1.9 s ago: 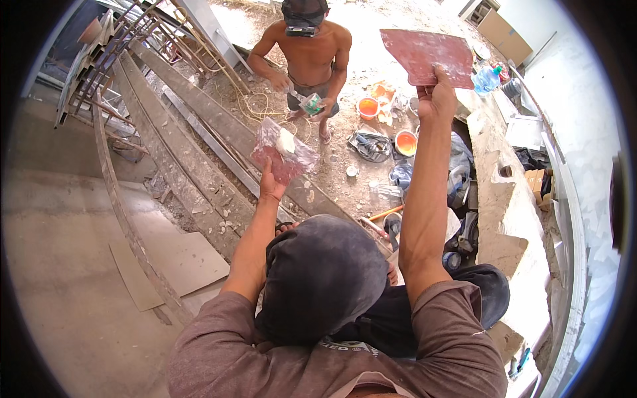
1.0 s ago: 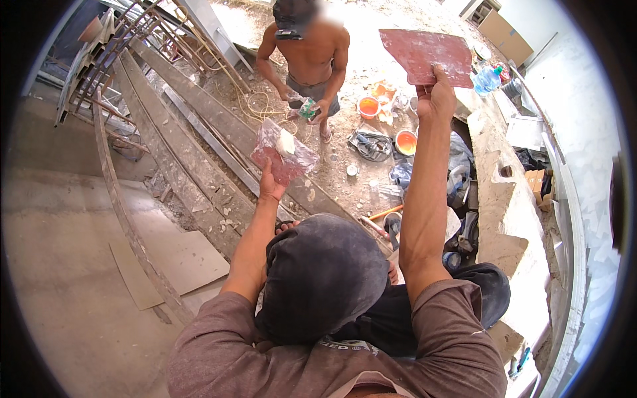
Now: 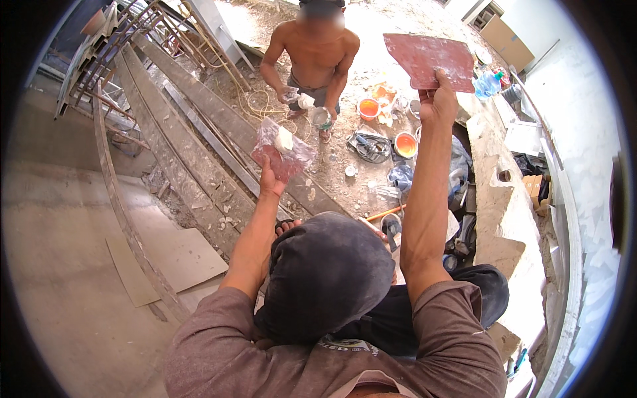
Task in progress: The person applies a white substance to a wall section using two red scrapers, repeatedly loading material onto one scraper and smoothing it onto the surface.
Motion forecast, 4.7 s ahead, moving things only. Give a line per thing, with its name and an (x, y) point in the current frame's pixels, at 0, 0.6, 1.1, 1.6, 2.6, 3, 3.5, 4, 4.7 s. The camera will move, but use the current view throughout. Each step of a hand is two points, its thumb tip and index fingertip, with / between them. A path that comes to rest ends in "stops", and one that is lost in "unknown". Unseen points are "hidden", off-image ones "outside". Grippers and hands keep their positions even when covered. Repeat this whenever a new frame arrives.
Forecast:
red plastic scraper: (430, 62) (428, 61) (424, 63) (422, 63) stops
red scraper with white putty lump: (284, 148) (281, 146) (271, 138) (269, 144) (278, 153) stops
left hand: (265, 154)/(277, 145) (263, 151)/(273, 141) (251, 143)/(258, 131) (252, 150)/(260, 139) (258, 155)/(266, 143) (259, 157)/(267, 145) (261, 156)/(270, 144) stops
right hand: (438, 71)/(439, 70) (435, 71)/(437, 70) (432, 73)/(433, 71) (431, 71)/(430, 71) (427, 70)/(426, 70) stops

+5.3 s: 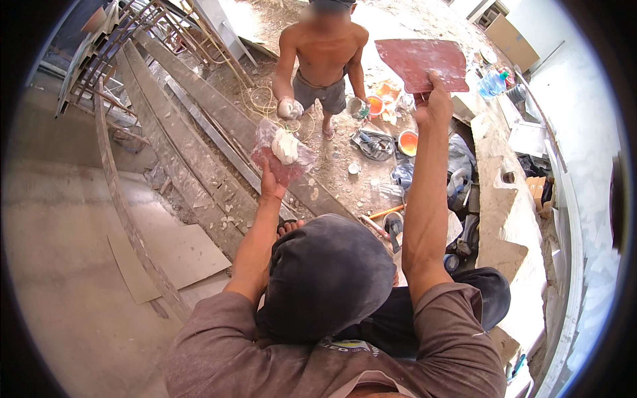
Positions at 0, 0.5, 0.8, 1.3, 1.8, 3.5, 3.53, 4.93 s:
red plastic scraper: (423, 65) (424, 66) (424, 67) (408, 53) (382, 93) hidden hidden hidden
red scraper with white putty lump: (284, 152) (284, 149) (272, 139) (242, 125) (118, 138) outside outside outside
left hand: (264, 156)/(274, 145) (264, 154)/(275, 142) (254, 144)/(264, 130) (216, 133)/(230, 116) (81, 156)/(109, 133) unknown
right hand: (432, 72)/(432, 72) (432, 74)/(434, 74) (433, 76)/(433, 76) (416, 64)/(414, 62) (399, 96)/(392, 97) unknown

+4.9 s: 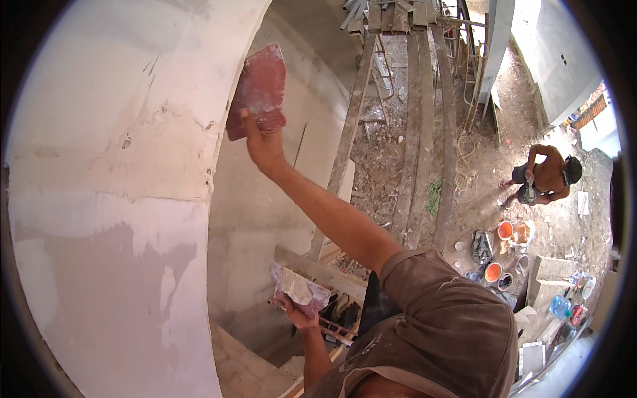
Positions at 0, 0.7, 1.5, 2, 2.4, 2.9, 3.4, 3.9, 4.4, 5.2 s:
red plastic scraper: (259, 92) (265, 81) (381, 190) (422, 223) (303, 115) (221, 165) (253, 132) (197, 240) (186, 213) (377, 258)
red scraper with white putty lump: (300, 290) (300, 289) (307, 284) (319, 257) (319, 279) (323, 289) (324, 288) (318, 300) (317, 307) (318, 278)
left hand: (284, 299)/(287, 285) (284, 299)/(289, 284) (289, 298)/(293, 280) (297, 275)/(302, 255) (300, 296)/(301, 277) (305, 305)/(305, 287) (304, 306)/(306, 286) (302, 317)/(300, 300) (300, 322)/(297, 306) (292, 296)/(299, 273)
right hand: (245, 111)/(243, 107) (249, 98)/(249, 90) (376, 184)/(374, 165) (433, 220)/(429, 217) (323, 104)/(320, 101) (217, 143)/(227, 140) (260, 142)/(267, 136) (225, 264)/(185, 250) (214, 248)/(173, 231) (396, 262)/(395, 253)

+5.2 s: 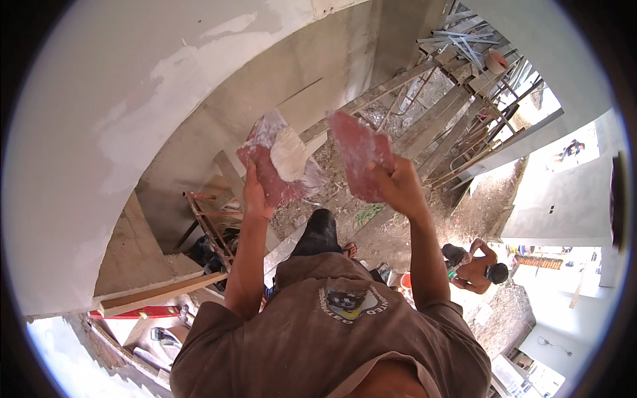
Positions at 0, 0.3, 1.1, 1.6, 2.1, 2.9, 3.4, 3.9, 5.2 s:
red plastic scraper: (360, 156) (338, 160) (349, 172) (383, 185) (370, 71) outside outside outside outside
red scraper with white putty lump: (282, 160) (302, 149) (325, 148) (304, 135) (264, 186) (265, 184) (268, 183) (269, 186) (272, 186)
left hand: (249, 160)/(267, 148) (274, 144)/(296, 142) (306, 139)/(325, 142) (274, 131)/(293, 123) (232, 188)/(248, 173) (238, 184)/(253, 174) (239, 181)/(253, 172) (238, 184)/(254, 174) (249, 179)/(265, 174)
right hand: (376, 166)/(374, 164) (360, 181)/(349, 163) (364, 183)/(361, 175) (394, 178)/(390, 173) (401, 70)/(387, 60) outside outside outside unknown

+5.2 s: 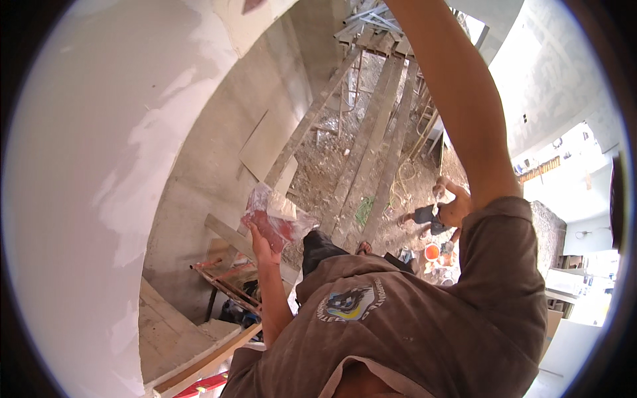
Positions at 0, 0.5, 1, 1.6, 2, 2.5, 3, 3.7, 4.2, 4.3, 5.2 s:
red plastic scraper: (253, 5) (346, 249) (339, 327) (323, 337) (324, 336) (316, 305) (200, 195) (62, 169) (76, 169) (84, 177) (56, 163)
red scraper with white putty lump: (276, 219) (289, 224) (324, 229) (337, 231) (334, 221) (277, 209) (199, 239) (189, 259) stops
left hand: (252, 222)/(264, 211) (276, 219)/(287, 218) (316, 224)/(322, 227) (328, 225)/(334, 229) (326, 215)/(337, 219) (264, 206)/(279, 203) (187, 244)/(194, 234) (179, 267)/(181, 256) stops
right hand: outside (360, 249)/(359, 253) (344, 335)/(348, 331) (328, 345)/(333, 341) (327, 344)/(333, 341) (321, 316)/(325, 311) (207, 196)/(209, 188) (77, 163)/(61, 173) (96, 167)/(77, 177) (103, 174)/(82, 185) (69, 150)/(55, 161)

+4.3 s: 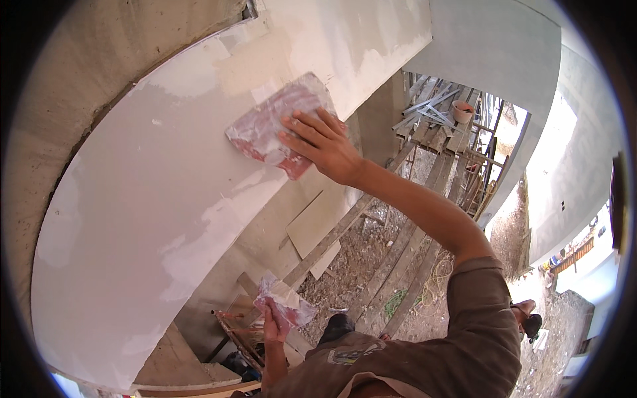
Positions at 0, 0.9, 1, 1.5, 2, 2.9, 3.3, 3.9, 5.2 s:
red plastic scraper: (283, 124) (291, 63) (283, 38) (329, 97) (317, 101) (363, 131) (360, 133) (354, 121) (353, 142)
red scraper with white putty lump: (284, 303) (293, 302) (296, 303) (289, 315) (291, 313) (291, 309) (292, 307) (290, 306) (292, 312)
right hand: (311, 144)/(282, 131) (331, 72)/(298, 58) (328, 43)/(299, 26) (359, 105)/(334, 90) (349, 117)/(324, 96) (367, 154)/(360, 141) (367, 128)/(363, 126) (368, 108)/(361, 109) (376, 130)/(367, 120)

